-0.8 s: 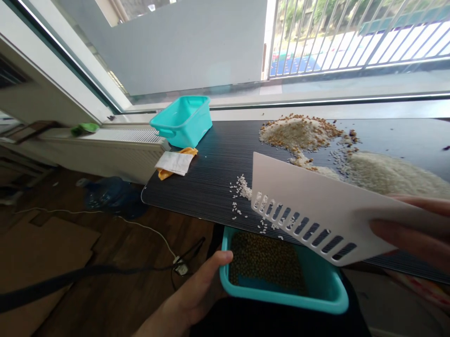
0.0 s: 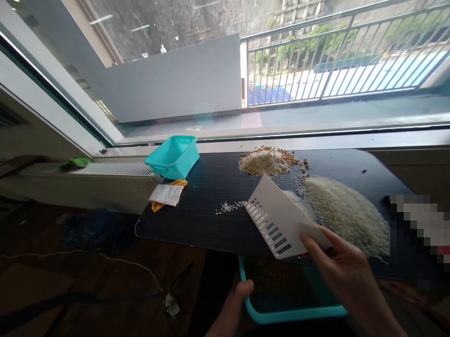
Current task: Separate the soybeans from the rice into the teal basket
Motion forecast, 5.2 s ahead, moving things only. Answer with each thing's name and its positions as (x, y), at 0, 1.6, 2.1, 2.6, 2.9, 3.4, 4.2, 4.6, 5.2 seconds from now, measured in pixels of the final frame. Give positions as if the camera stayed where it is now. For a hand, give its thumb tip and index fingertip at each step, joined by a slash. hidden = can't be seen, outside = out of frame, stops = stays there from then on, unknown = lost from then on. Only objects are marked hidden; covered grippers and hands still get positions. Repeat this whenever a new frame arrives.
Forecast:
white slotted plastic scraper: (281, 218) (278, 187) (263, 204) (242, 195) (251, 206) (269, 213) (281, 216) (244, 246) (284, 230)
teal basket with beans: (292, 290) (285, 287) (279, 286) (259, 281) (259, 283) (274, 289) (266, 281) (251, 278) (270, 290)
small heap of rice and soybeans: (298, 204) (275, 190) (264, 209) (261, 210) (264, 213) (260, 212) (259, 216) (251, 212) (258, 212)
left hand: (249, 280)/(256, 265) (246, 272)/(254, 265) (242, 271)/(250, 272) (219, 265)/(236, 265) (220, 271)/(233, 271) (230, 272)/(248, 275) (226, 269)/(242, 269) (212, 275)/(227, 268) (226, 278)/(241, 275)
right hand: (300, 234)/(295, 225) (304, 197)/(292, 195) (298, 216)/(284, 212) (262, 197)/(259, 195) (285, 203)/(275, 203) (304, 218)/(293, 215) (310, 229)/(298, 225) (273, 252)/(262, 250) unknown

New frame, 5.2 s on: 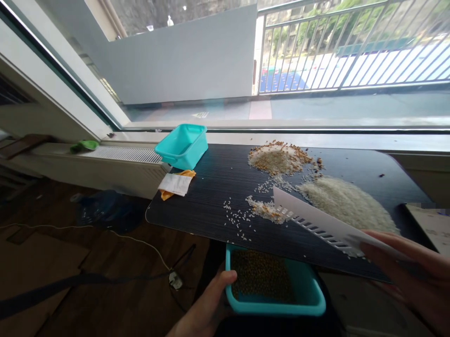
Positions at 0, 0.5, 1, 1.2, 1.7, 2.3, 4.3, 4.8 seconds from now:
white slotted plastic scraper: (296, 233) (331, 224) (325, 228) (325, 232) (316, 236) (304, 242) hidden (303, 202)
teal basket with beans: (273, 283) (288, 290) (277, 285) (263, 279) (265, 278) (265, 274) hidden (278, 288)
left hand: (232, 268)/(245, 266) (245, 269)/(257, 267) (234, 265)/(247, 268) (227, 260)/(239, 261) stops

